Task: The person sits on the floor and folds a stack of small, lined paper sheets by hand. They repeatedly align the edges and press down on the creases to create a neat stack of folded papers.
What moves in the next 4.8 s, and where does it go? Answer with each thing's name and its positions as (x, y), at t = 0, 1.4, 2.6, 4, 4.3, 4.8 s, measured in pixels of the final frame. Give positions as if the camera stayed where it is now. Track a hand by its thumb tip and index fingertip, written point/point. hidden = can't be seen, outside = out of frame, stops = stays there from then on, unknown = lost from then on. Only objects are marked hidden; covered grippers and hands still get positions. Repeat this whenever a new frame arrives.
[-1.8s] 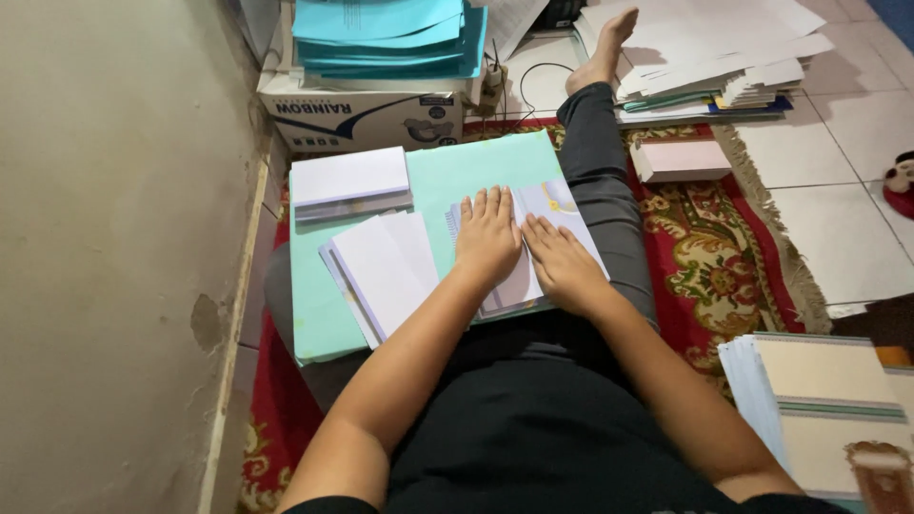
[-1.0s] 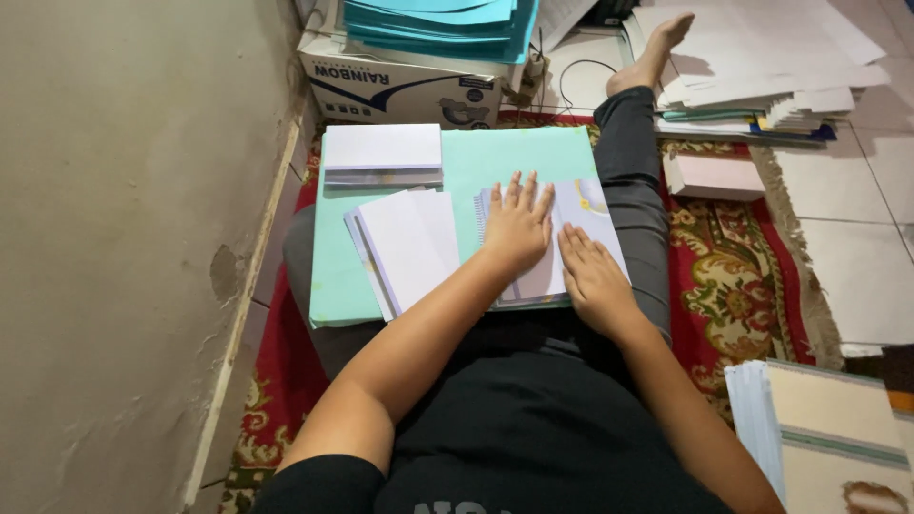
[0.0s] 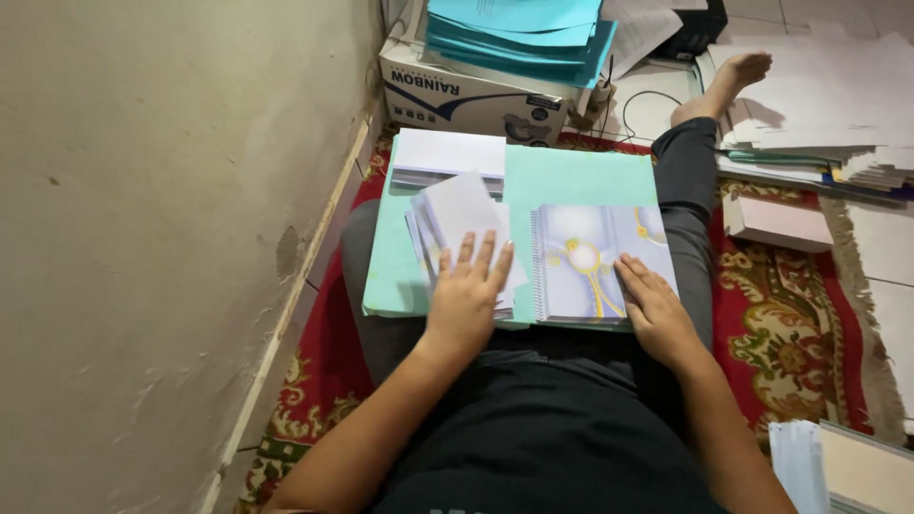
lavender patterned paper sheet: (608, 261) (609, 261) (609, 262) (586, 258) (585, 259) (582, 251)
left hand: (494, 289)/(512, 249) (615, 285)/(617, 246) (612, 286)/(612, 247) (604, 273)/(600, 234) stops
right hand: (631, 306)/(616, 263) (638, 287)/(673, 261) (673, 293)/(674, 270) (623, 286)/(605, 246) (615, 249)/(600, 215) (614, 259)/(604, 224)

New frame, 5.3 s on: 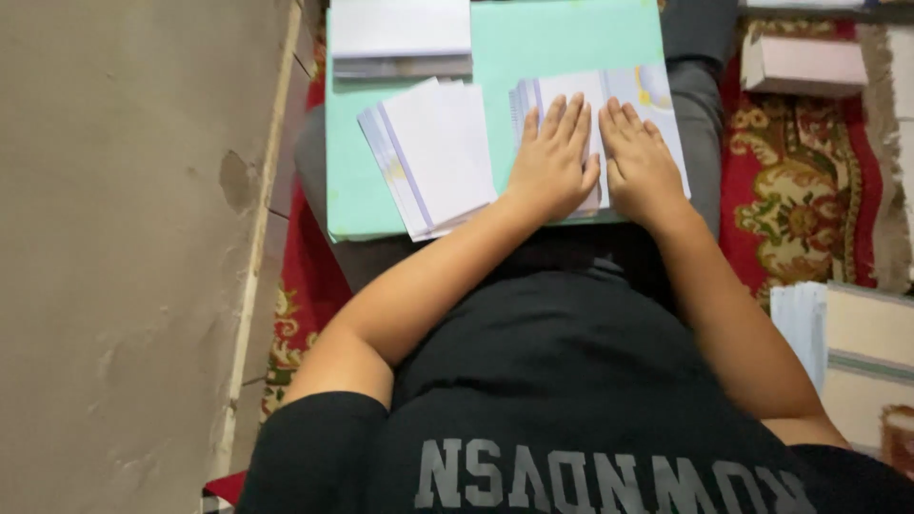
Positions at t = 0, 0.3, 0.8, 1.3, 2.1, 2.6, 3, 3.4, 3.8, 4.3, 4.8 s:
left hand: (597, 157)/(588, 105) (595, 161)/(588, 106) (602, 156)/(593, 100) (606, 135)/(607, 90) (603, 128)/(591, 80) (601, 130)/(592, 79) (600, 129)/(589, 79) (600, 109)/(603, 65) (599, 107)/(602, 66) (598, 110)/(595, 69) (597, 113)/(594, 68)
right hand: (612, 156)/(601, 108) (604, 115)/(594, 71) (614, 141)/(597, 96) (620, 161)/(611, 111) (609, 115)/(599, 71) (621, 165)/(603, 117) (607, 126)/(595, 78) (624, 183)/(611, 132) (618, 156)/(605, 108) (610, 115)/(594, 68) (607, 160)/(598, 114)

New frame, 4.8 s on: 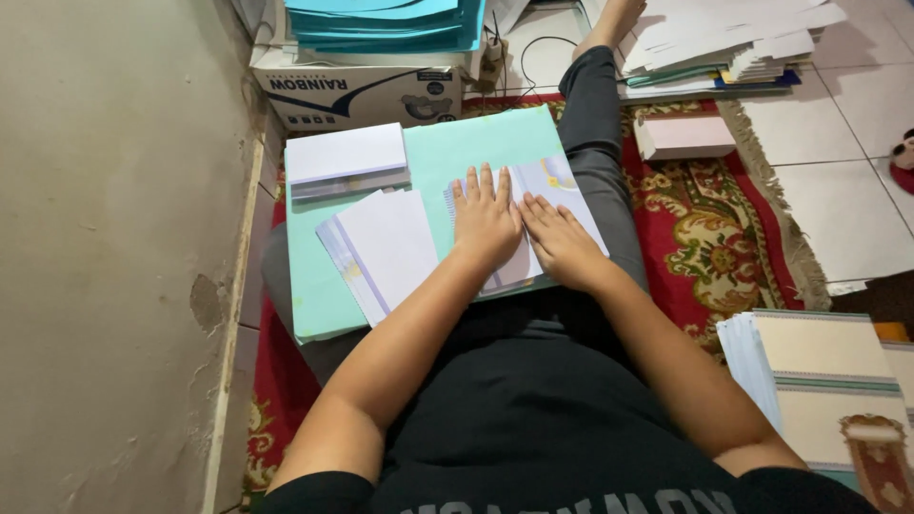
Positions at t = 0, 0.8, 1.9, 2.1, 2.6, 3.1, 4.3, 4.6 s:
lavender patterned paper sheet: (500, 227) (505, 225) (504, 226) (503, 228) (506, 225) (509, 223) (398, 243) (397, 253)
left hand: (514, 207)/(504, 173) (512, 206)/(503, 172) (512, 201)/(509, 168) (513, 196)/(512, 166) (517, 199)/(514, 171) (522, 207)/(521, 178) (467, 283)/(453, 258) (541, 238)/(535, 201)
right hand: (534, 241)/(518, 206) (540, 244)/(516, 207) (537, 215)/(517, 180) (548, 251)/(525, 212) (542, 226)/(521, 189) (542, 223)/(527, 191) (543, 222)/(541, 200) (549, 221)/(550, 203)

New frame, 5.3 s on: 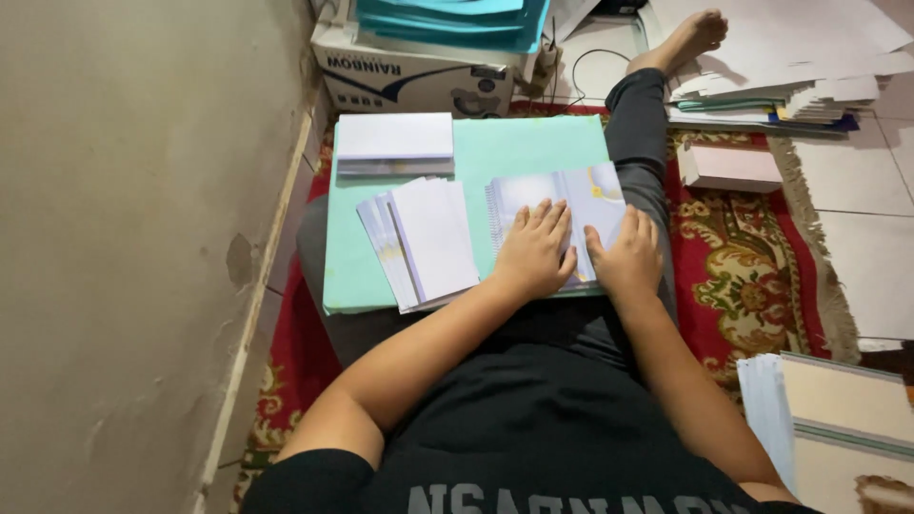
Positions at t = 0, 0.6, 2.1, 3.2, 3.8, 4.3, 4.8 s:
lavender patterned paper sheet: (566, 227) (564, 226) (540, 229) stops
left hand: (574, 251)/(568, 212) (572, 252)/(567, 212) (558, 241)/(549, 201) (559, 208)/(552, 175) (553, 221)/(541, 183) stops
right hand: (588, 231)/(630, 206) (625, 219)/(631, 201) (578, 247)/(559, 210) (584, 263)/(569, 220) (579, 245)/(560, 209) (576, 241)/(560, 203) (570, 208)/(555, 171)

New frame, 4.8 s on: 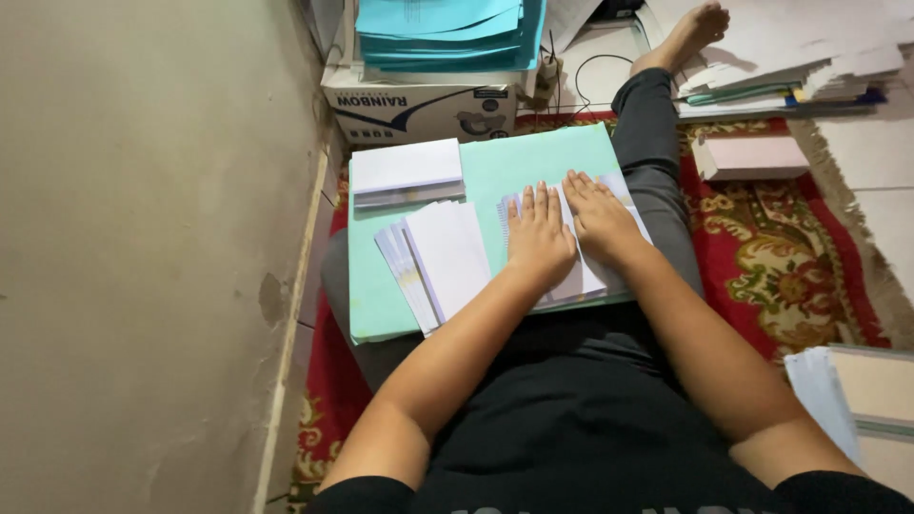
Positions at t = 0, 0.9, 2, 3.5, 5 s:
lavender patterned paper sheet: (560, 243) (561, 238) (557, 245) (445, 262) (445, 262)
left hand: (564, 228)/(553, 192) (580, 246)/(568, 209) (599, 307)/(582, 241) (590, 260)/(574, 217) (574, 250)/(558, 212)
right hand: (581, 217)/(563, 183) (584, 216)/(566, 185) (602, 263)/(604, 217) (612, 246)/(627, 207) (604, 271)/(575, 235)

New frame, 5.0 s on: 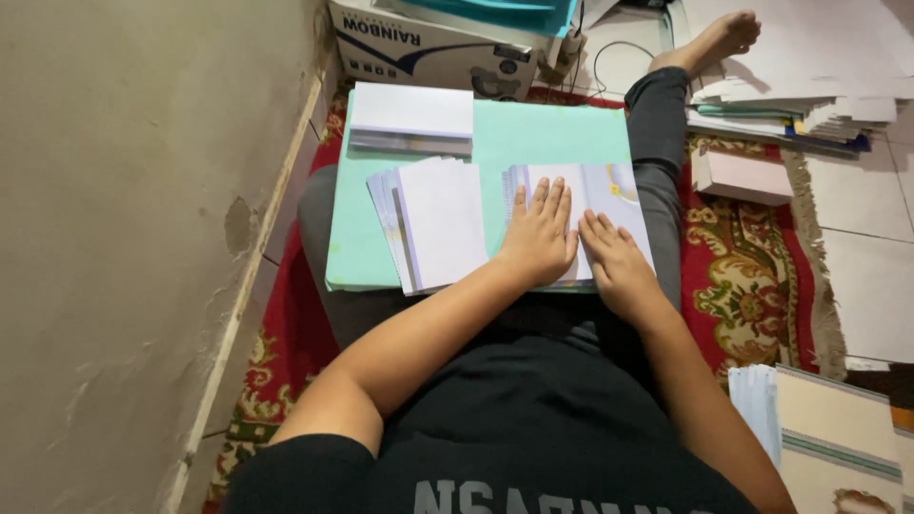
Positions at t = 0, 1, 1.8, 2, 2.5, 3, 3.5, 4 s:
left hand: (577, 234)/(568, 192) (574, 236)/(567, 193) (576, 205)/(577, 169) (574, 196)/(580, 163) (570, 195)/(574, 166) (570, 197)/(572, 166) (581, 286)/(599, 234) (537, 278)/(566, 257)
right hand: (599, 261)/(578, 219) (587, 213)/(577, 175) (594, 255)/(580, 212) (596, 257)/(582, 214) (593, 247)/(583, 205) (586, 217)/(578, 176) (598, 259)/(600, 224) (577, 239)/(571, 216)

